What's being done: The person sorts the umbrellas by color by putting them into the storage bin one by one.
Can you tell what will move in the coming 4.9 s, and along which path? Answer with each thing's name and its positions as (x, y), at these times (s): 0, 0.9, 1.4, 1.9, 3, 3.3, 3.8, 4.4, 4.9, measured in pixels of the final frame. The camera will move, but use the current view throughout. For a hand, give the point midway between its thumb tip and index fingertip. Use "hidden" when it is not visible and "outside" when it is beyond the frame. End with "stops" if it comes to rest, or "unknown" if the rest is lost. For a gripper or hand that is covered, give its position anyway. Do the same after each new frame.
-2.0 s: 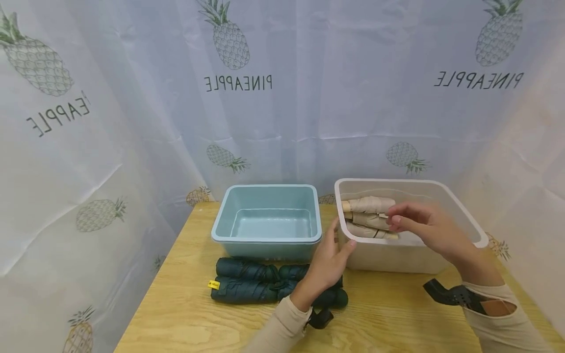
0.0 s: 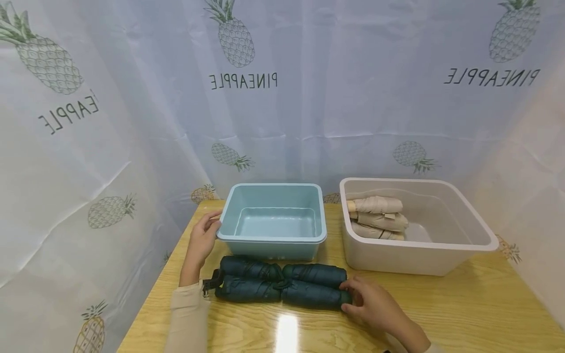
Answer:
dark green folded umbrella: (316, 295) (317, 299) (317, 296) (315, 297) (314, 276) (313, 264) (311, 239) (300, 209) (290, 198)
right hand: (340, 303) (341, 311) (340, 302) (337, 299) (339, 278) (340, 266) (339, 239) (325, 204) (308, 190)

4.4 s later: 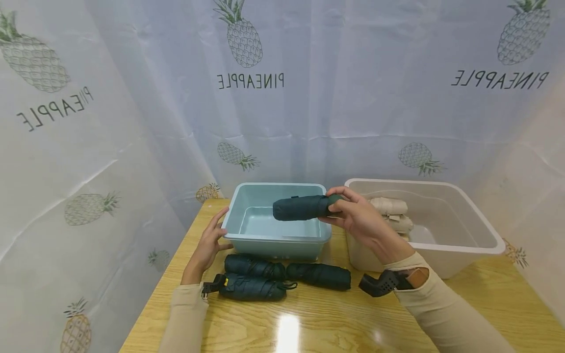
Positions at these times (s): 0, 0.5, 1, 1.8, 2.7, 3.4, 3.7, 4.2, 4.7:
dark green folded umbrella: (305, 207) (295, 197) (284, 198) (281, 211) (281, 215) (283, 220) stops
right hand: (330, 203) (313, 189) (295, 187) (287, 199) (291, 199) (299, 187) (310, 206) (333, 266) (335, 276)

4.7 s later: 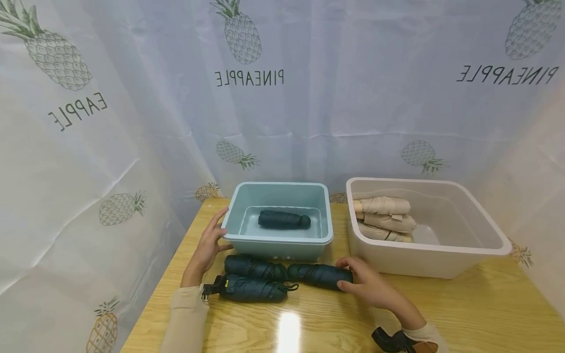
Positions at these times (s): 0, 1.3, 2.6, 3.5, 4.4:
dark green folded umbrella: (320, 276) (320, 278) (320, 273) (323, 273) (319, 262)
right hand: (338, 279) (337, 285) (337, 275) (338, 273) (337, 264)

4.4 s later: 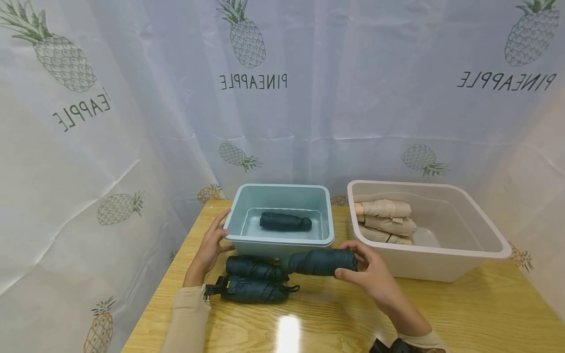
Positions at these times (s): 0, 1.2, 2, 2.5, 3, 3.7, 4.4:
dark green folded umbrella: (320, 262) (299, 212) (289, 197) (287, 201) (289, 205) stops
right hand: (337, 264) (321, 207) (302, 190) (298, 192) (301, 196) (301, 196) (293, 207)

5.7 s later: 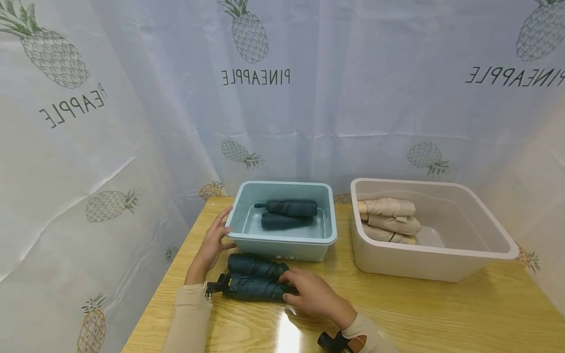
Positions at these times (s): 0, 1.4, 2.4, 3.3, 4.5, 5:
dark green folded umbrella with yellow tag: (257, 288) (260, 293) (287, 287) (291, 265) (299, 207) (294, 202)
right hand: (281, 294) (279, 305) (299, 280) (313, 259) (324, 202) (314, 190)

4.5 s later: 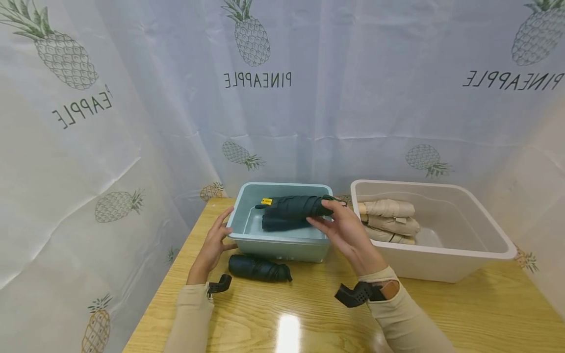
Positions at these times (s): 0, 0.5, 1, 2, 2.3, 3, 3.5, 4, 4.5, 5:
right hand: (325, 202) (315, 191) (309, 186) (317, 182) (315, 187) (289, 223) (273, 275) (277, 277) (277, 278) (276, 287)

